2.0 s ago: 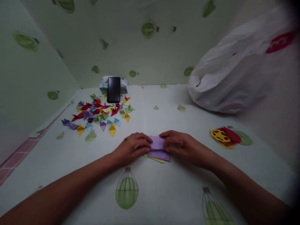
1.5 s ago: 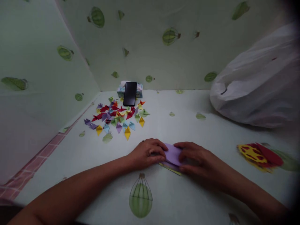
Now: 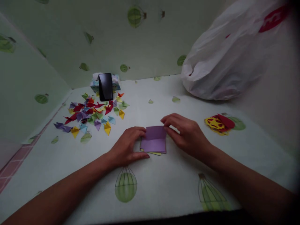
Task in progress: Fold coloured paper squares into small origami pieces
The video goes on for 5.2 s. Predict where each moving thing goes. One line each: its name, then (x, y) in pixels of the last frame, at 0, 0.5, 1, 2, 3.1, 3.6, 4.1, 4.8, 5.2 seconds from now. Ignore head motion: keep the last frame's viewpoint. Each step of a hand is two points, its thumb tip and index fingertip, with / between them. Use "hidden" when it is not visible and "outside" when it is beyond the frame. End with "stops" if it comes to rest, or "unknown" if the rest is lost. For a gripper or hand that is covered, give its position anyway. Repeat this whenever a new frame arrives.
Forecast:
purple paper square: (156, 133) (160, 121) (150, 143) (152, 135) (151, 143) (152, 140) (152, 135) hidden hidden
stack of coloured paper squares: (154, 146) (153, 143) (149, 148) (151, 143) (150, 147) (150, 146) (151, 139) (151, 142) (148, 147)
left hand: (149, 155)/(147, 137) (143, 145)/(145, 132) (148, 158)/(152, 140) (147, 145)/(151, 139) (147, 153)/(151, 143) (145, 152)/(151, 143) (145, 144)/(151, 140) (146, 140)/(145, 128) (145, 145)/(144, 126)
right hand: (166, 127)/(165, 132) (175, 129)/(168, 133) (159, 151)/(155, 148) (160, 143)/(161, 143) (159, 150)/(155, 145) (159, 148)/(152, 143) (160, 142)/(155, 143) (155, 135)/(151, 129) (148, 157)/(143, 134)

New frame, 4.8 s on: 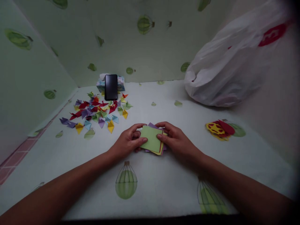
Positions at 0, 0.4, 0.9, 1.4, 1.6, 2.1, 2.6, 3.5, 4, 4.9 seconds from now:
stack of coloured paper squares: (153, 141) (150, 147) (150, 146) (152, 148) (151, 147) (151, 147) (151, 151) stops
light green paper square: (151, 138) (150, 144) (151, 143) (151, 146) (151, 144) (151, 146) (151, 144) (150, 138) (151, 142) (150, 141)
left hand: (148, 139)/(147, 128) (147, 144)/(146, 126) (150, 160)/(153, 126) (149, 157)/(157, 130) (149, 157)/(156, 129) (149, 157)/(152, 141) (147, 153)/(151, 141) (145, 135)/(139, 141) (143, 137)/(142, 137) (142, 136)/(143, 138)
right hand: (157, 135)/(153, 129) (149, 157)/(145, 134) (155, 151)/(147, 131) (162, 130)/(154, 122) (158, 131)/(153, 123) (158, 156)/(150, 138) (157, 150)/(150, 139) (155, 139)/(160, 145) (158, 140)/(153, 137) (161, 140)/(158, 146)

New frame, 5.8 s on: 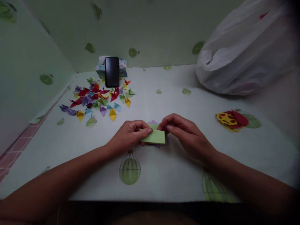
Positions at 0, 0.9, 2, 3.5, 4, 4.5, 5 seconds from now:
light green paper square: (154, 137) (157, 130) (159, 143) (154, 137) (153, 139) stops
left hand: (153, 130)/(151, 137) (155, 132)/(152, 138) (159, 142)/(149, 146) (154, 132)/(149, 139) (156, 134)/(152, 133) (152, 132)/(151, 130) (151, 132)/(150, 133)
right hand: (166, 126)/(162, 129) (160, 129)/(164, 140) (161, 129)/(166, 141) (161, 132)/(164, 139) (160, 134)/(161, 131) (162, 134)/(162, 133) (165, 136)/(164, 138)

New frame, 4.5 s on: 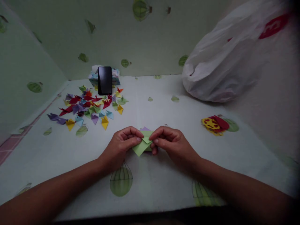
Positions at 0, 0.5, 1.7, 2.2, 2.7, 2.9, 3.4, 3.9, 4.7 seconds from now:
light green paper square: (142, 146) (142, 146) (143, 147) (145, 146) (144, 148) (144, 144) (150, 156) (140, 136) (147, 150)
left hand: (142, 139)/(142, 138) (142, 139)/(141, 140) (146, 138)/(143, 146) (144, 142)/(141, 147) (145, 140)/(141, 147) (139, 132)/(145, 132) (140, 136)/(142, 139) (142, 137)/(140, 143) (145, 143)/(144, 142)
right hand: (152, 141)/(151, 140) (154, 143)/(153, 144) (158, 145)/(155, 149) (148, 140)/(149, 144) (148, 143)/(155, 148) (151, 137)/(158, 144) (150, 140)/(156, 149) (151, 136)/(158, 148) (150, 145)/(151, 144)

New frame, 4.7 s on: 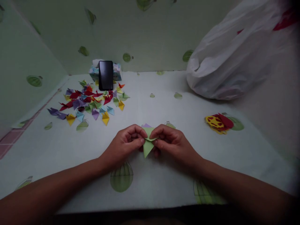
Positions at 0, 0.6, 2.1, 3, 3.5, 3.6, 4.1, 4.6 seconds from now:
light green paper square: (149, 146) (149, 147) (146, 143) (148, 147) (146, 140) (146, 140) (150, 144) (149, 138)
left hand: (147, 140)/(146, 138) (146, 140)/(144, 136) (144, 136)/(140, 134) (145, 141)/(142, 139) (142, 134)/(138, 134) (141, 134)/(138, 134) (150, 142)/(147, 144) (147, 134)/(144, 141)
right hand: (152, 142)/(153, 141) (155, 143)/(155, 145) (151, 138)/(150, 141) (150, 137)/(156, 151) (153, 130)/(157, 141) (149, 134)/(155, 137) (147, 144)/(156, 152) (149, 140)/(154, 147)

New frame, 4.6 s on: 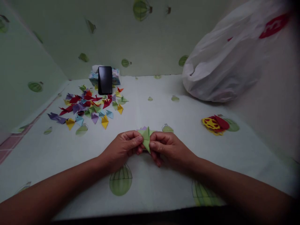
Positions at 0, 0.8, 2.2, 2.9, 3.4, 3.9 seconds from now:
light green paper square: (147, 141) (147, 142) (152, 145) (151, 152) (154, 152) (154, 146)
left hand: (145, 137)/(142, 143) (146, 138)/(141, 146) (148, 144)/(146, 144) (150, 146)/(146, 148) (151, 148)/(145, 147) (154, 152)/(149, 147)
right hand: (147, 142)/(152, 150) (148, 147)/(150, 153) (152, 146)/(152, 147) (153, 146)/(147, 150) (151, 148)/(149, 151) (156, 146)/(149, 143)

